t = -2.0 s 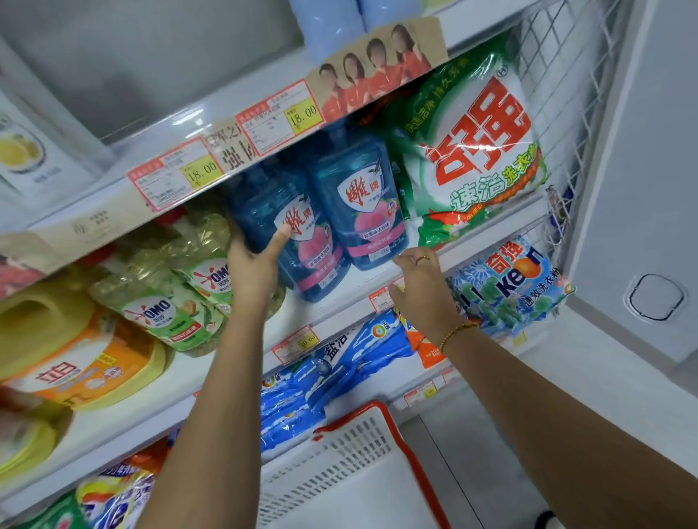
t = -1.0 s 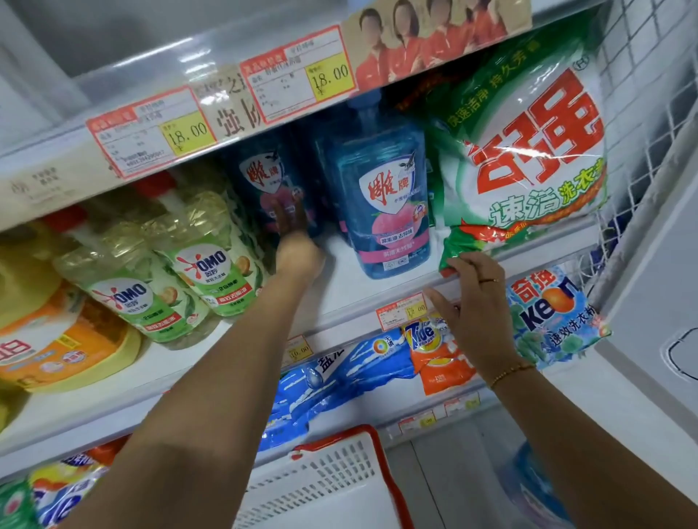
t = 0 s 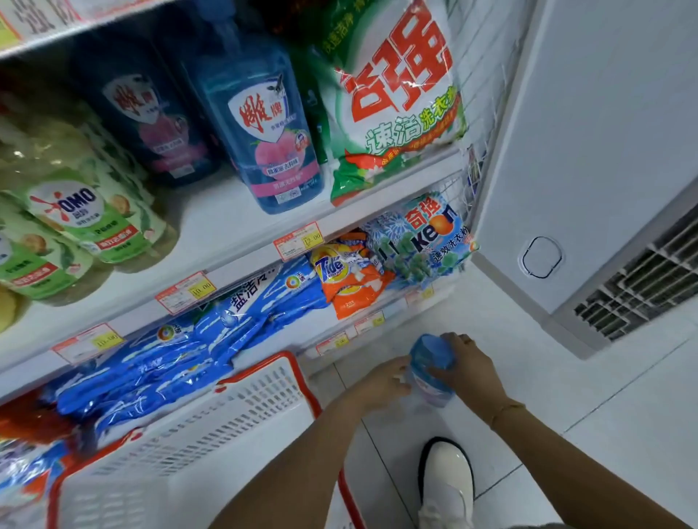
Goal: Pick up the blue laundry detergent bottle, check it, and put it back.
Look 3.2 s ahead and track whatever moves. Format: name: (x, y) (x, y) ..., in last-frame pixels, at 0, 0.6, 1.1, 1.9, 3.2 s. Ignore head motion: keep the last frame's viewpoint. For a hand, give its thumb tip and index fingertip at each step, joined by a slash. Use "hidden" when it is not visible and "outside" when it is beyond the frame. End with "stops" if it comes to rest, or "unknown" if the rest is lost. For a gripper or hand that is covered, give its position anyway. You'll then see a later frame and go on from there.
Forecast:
blue pump detergent bottle: (432, 370) (401, 391) hidden (145, 200) (162, 151)
left hand: (407, 388)/(414, 356) (408, 412)/(381, 349) (239, 360)/(202, 247) (194, 188)/(180, 188) (208, 201)/(196, 222)
right hand: (429, 370)/(439, 345) (385, 355)/(396, 325) (150, 160)/(179, 103) (263, 222)/(265, 214) (281, 232)/(269, 232)

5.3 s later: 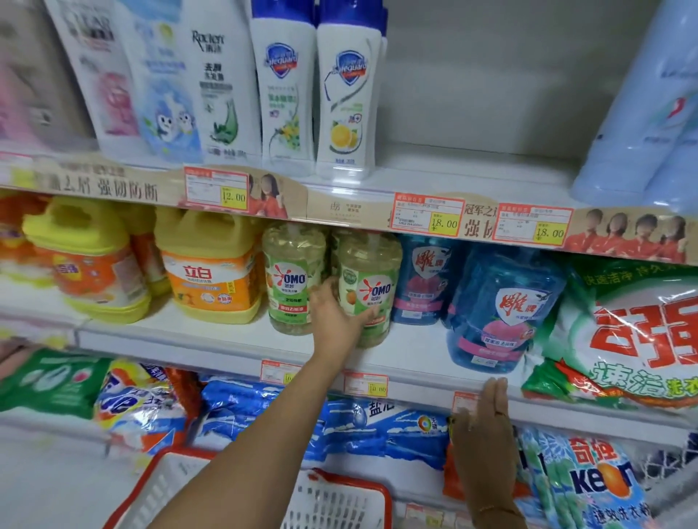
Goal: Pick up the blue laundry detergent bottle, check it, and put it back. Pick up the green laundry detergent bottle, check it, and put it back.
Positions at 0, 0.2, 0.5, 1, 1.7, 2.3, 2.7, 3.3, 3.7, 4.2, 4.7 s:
green OMO bottle with red pump: (369, 286) (372, 286) (410, 298) (445, 373) (42, 441) (33, 429) (53, 411) (215, 402) (142, 372) (135, 452) (168, 427)
left hand: (376, 309)/(338, 282) (389, 316)/(357, 285) (399, 337)/(385, 281) (423, 434)/(414, 328) outside/(128, 393) outside/(114, 316) (2, 426)/(95, 309) outside/(166, 324) (48, 409)/(161, 325) (70, 400)/(180, 396) outside/(138, 411)

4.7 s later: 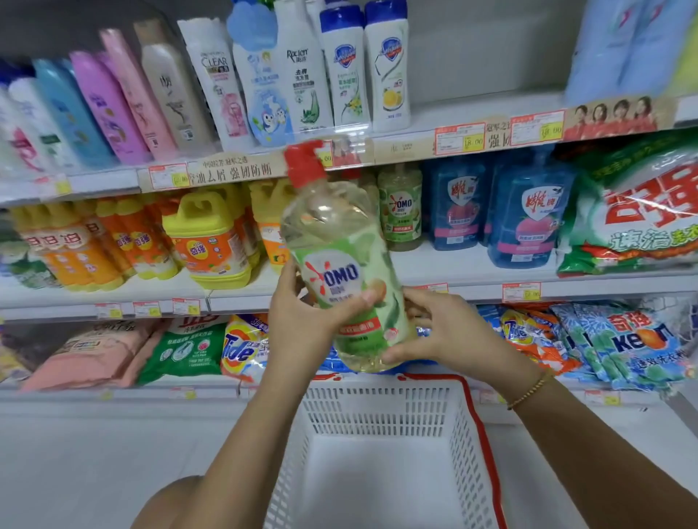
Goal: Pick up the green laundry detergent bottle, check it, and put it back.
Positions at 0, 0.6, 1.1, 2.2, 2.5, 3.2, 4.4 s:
green OMO bottle with red pump: (344, 273) (456, 240) (460, 221) (465, 216) stops
green OMO bottle with red pump: (400, 204) (400, 204) (400, 204) (406, 203) (408, 203) (411, 215) (371, 282)
left hand: (380, 298)/(331, 260) (468, 279)/(443, 207) (455, 251)/(442, 203) (418, 222)/(393, 223) (425, 225)/(404, 218) (431, 236)/(402, 222) (383, 354)/(347, 285)
right hand: (381, 366)/(373, 304) (462, 280)/(464, 265) (493, 276)/(514, 274) (494, 276)/(546, 264) (493, 278)/(547, 263) (495, 274)/(551, 263) (403, 317)/(396, 281)

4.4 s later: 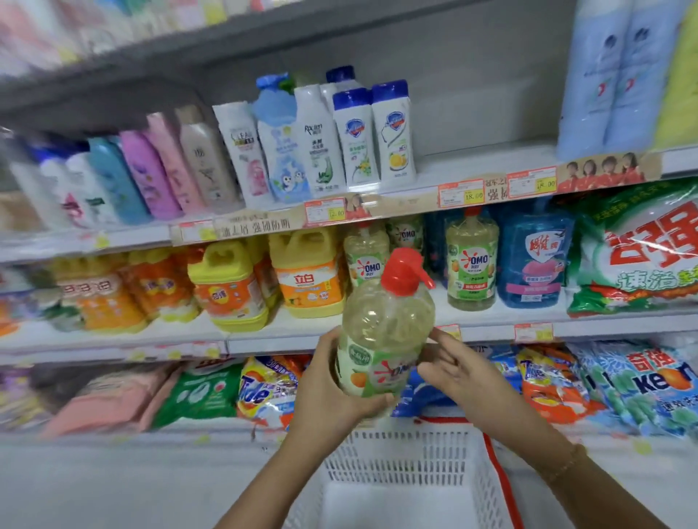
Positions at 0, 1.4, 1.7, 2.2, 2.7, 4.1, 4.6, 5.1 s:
green OMO bottle with red pump: (384, 333) (324, 326) (314, 321) (318, 330) (313, 339) (572, 403) (554, 477) (556, 499)
left hand: (397, 402)/(362, 335) (291, 341)/(310, 301) (308, 331)/(295, 307) (275, 350)/(305, 315) (281, 317)/(309, 309) (575, 431)/(563, 369) (449, 351)/(446, 319) (443, 357)/(443, 323)
right hand: (415, 367)/(407, 330) (366, 359)/(333, 348) (343, 387)/(360, 314) (381, 363)/(336, 360) (363, 343)/(307, 384) (568, 416)/(589, 372) (545, 478)/(564, 444) (567, 502)/(564, 459)

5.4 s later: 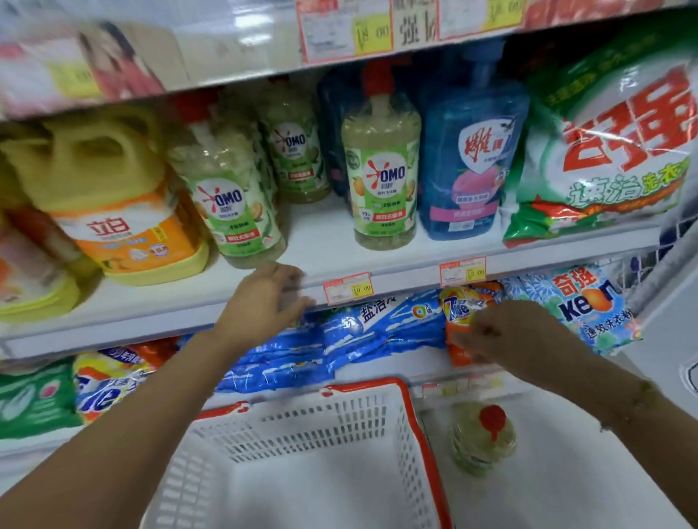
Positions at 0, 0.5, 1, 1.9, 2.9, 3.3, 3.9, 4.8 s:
green OMO bottle with red pump: (294, 147) (290, 145) (288, 148) (300, 179) (331, 331) (241, 399) (114, 425) (118, 343)
left hand: (311, 299)/(300, 276) (248, 265)/(238, 274) (241, 265)/(239, 275) (241, 267)/(240, 278) (286, 291)/(306, 310) outside/(184, 352) outside unknown
right hand: (453, 339)/(476, 360) (291, 164)/(304, 144) (285, 165)/(307, 142) (282, 237)/(321, 201) (303, 446)/(305, 383) outside/(259, 381) outside/(176, 418) (284, 395)/(157, 429)

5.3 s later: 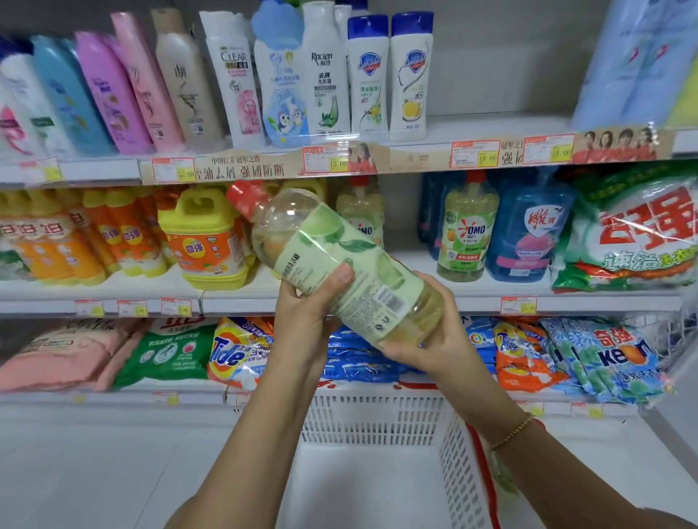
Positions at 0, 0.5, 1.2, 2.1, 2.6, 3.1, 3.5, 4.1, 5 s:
green OMO bottle with red pump: (344, 270) (360, 273) (357, 283) (400, 335) (434, 305) (435, 229) (418, 226) (413, 215) (398, 205)
left hand: (361, 279)/(334, 253) (340, 271)/(343, 242) (322, 265)/(331, 250) (396, 314)/(404, 306) (459, 330)/(433, 294) (455, 253)/(428, 212) (435, 233)/(404, 218) (421, 247)/(401, 218) (412, 226)/(399, 216)
right hand: (381, 346)/(403, 277) (422, 299)/(365, 321) (413, 329)/(375, 311) (434, 342)/(395, 354) (452, 374)/(446, 324) (482, 277)/(488, 279) (490, 275)/(494, 288) stops

